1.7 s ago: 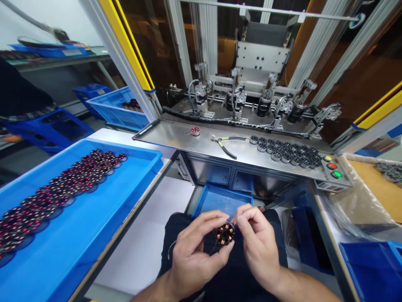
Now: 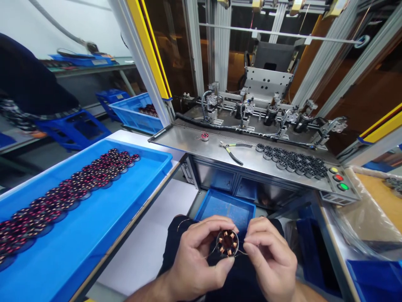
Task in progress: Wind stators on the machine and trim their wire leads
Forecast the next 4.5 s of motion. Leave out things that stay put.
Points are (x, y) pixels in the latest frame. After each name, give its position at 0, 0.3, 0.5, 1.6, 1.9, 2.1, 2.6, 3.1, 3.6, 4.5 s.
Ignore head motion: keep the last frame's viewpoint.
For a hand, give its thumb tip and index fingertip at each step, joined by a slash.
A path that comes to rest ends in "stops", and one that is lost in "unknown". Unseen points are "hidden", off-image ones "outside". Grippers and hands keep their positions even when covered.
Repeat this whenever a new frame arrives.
copper-wound stator: (227, 242) (227, 241) (229, 242) (235, 234) (236, 230) (236, 234) (241, 239) (240, 238) (240, 237) (243, 233)
left hand: (229, 255)/(236, 230) (229, 250)/(235, 228) (231, 258)/(237, 231) (245, 262)/(228, 213) (223, 242)/(240, 224) (216, 254)/(229, 245) (234, 252)/(241, 237) (245, 257)/(238, 228) (235, 254)/(239, 238) (240, 253)/(240, 226)
right hand: (246, 244)/(244, 250) (245, 259)/(243, 265) (243, 269)/(243, 238) (253, 236)/(246, 244) (253, 234)/(247, 241) (252, 229)/(248, 241) (259, 251)/(252, 255) (248, 224)/(245, 242) (250, 224)/(249, 242) (258, 239)/(252, 238)

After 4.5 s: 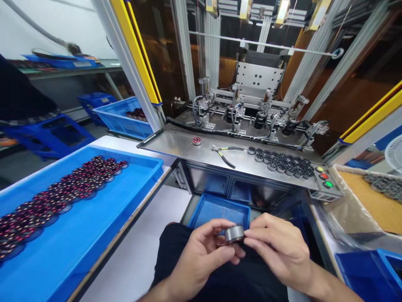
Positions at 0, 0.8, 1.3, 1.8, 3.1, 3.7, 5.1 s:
copper-wound stator: (234, 235) (233, 246) (236, 245) (238, 229) (243, 236) (247, 232) (227, 236)
left hand: (233, 255)/(232, 228) (216, 209)/(249, 226) (216, 207)/(246, 234) (235, 253)/(227, 229) (233, 246)/(256, 221) (245, 245)/(251, 224) (226, 246)/(232, 226)
right hand: (249, 240)/(243, 239) (244, 233)/(246, 249) (248, 231)/(250, 245) (256, 218)/(256, 231) (260, 231)/(243, 230) (257, 244)/(252, 241) (243, 178)/(246, 170)

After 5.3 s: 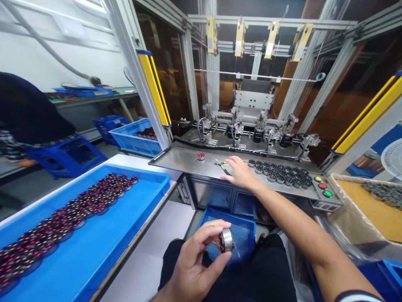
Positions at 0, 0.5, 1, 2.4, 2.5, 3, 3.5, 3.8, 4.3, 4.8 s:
copper-wound stator: (226, 240) (212, 233) (212, 225) (222, 235) (223, 236) (225, 241) (228, 243) (227, 241) (224, 238) (224, 233)
green-handled wire cutters: (224, 166) (227, 168) (250, 250) (242, 262) (241, 261) (244, 263) (242, 259) (248, 254) (258, 255) hidden
left hand: (223, 253)/(221, 230) (212, 244)/(211, 227) (215, 234)/(213, 218) (219, 238)/(222, 232) (219, 240)/(223, 234) (223, 247)/(227, 238) (224, 250)/(230, 241) (223, 248)/(228, 241) (221, 246)/(225, 236) (219, 246)/(217, 227)
right hand: (222, 174)/(224, 162) (226, 173)/(228, 166) (251, 270)/(250, 238) (249, 283)/(237, 246) (248, 283)/(237, 246) (251, 281)/(239, 244) (250, 278)/(238, 243) (252, 275)/(243, 241) (262, 287)/(251, 246) unknown

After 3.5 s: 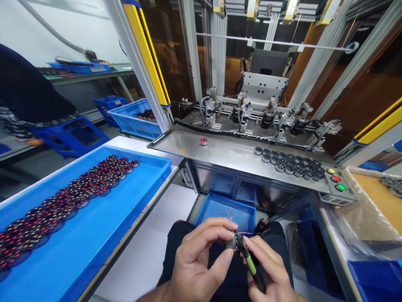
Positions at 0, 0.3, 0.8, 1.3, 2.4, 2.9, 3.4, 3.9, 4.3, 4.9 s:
copper-wound stator: (233, 242) (231, 239) (228, 234) (229, 230) (222, 227) (219, 225) (206, 220) (209, 222) (141, 229) (149, 224)
green-handled wire cutters: (249, 260) (254, 251) (267, 255) hidden (260, 243) (261, 243) (259, 234) (258, 226) (235, 149) (233, 150)
left hand: (228, 248)/(236, 242) (227, 246)/(234, 239) (224, 241)/(229, 233) (222, 240)/(221, 226) (218, 240)/(211, 220) (216, 237)/(214, 222) (195, 224)/(205, 194) (202, 232)/(206, 193) (149, 237)/(122, 218) (156, 239)/(123, 219)
right hand: (254, 274)/(244, 240) (256, 269)/(248, 235) (268, 285)/(258, 242) unknown

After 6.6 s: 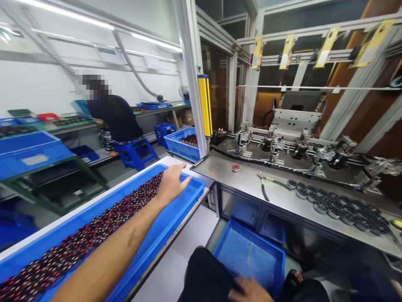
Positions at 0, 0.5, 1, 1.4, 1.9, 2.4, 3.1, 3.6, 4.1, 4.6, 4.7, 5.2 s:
red-wound stator: (236, 168) (236, 168) (244, 176) (271, 275) (275, 290) (276, 280) (280, 292) (277, 287) (277, 301) stops
left hand: (191, 177)/(187, 167) (240, 164)/(239, 163) (256, 185)/(246, 166) (275, 299)/(275, 266) outside/(286, 280) outside/(275, 251) outside/(278, 260) outside/(289, 275) outside/(291, 289) outside/(291, 289) outside/(292, 292) outside/(294, 291)

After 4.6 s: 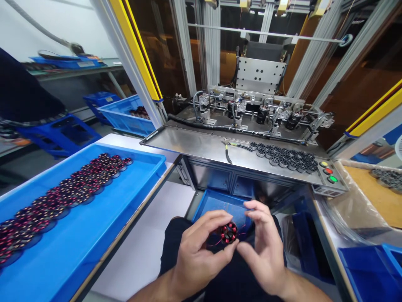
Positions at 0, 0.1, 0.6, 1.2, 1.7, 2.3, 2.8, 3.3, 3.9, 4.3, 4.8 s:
red-wound stator: (228, 233) (230, 232) (229, 233) (228, 235) (222, 236) (229, 243) (233, 241) (234, 236) (236, 224) (238, 239) (239, 238)
left hand: (232, 239)/(233, 221) (232, 240)/(234, 223) (235, 242)/(234, 221) (235, 246)/(233, 222) (228, 247)/(229, 223) (236, 262)/(237, 230) (240, 267)/(241, 228) (244, 252)/(231, 226) (218, 243)/(236, 225) (222, 252)/(236, 231) (242, 258)/(234, 226)
right hand: (238, 240)/(244, 221) (237, 242)/(241, 228) (244, 218)/(244, 224) (243, 229)/(243, 240) (242, 239)/(239, 237) (240, 276)/(236, 241) (246, 256)/(241, 253) (253, 237)/(247, 244) (253, 226)/(248, 236) (256, 240)/(250, 246) (251, 225)/(250, 244)

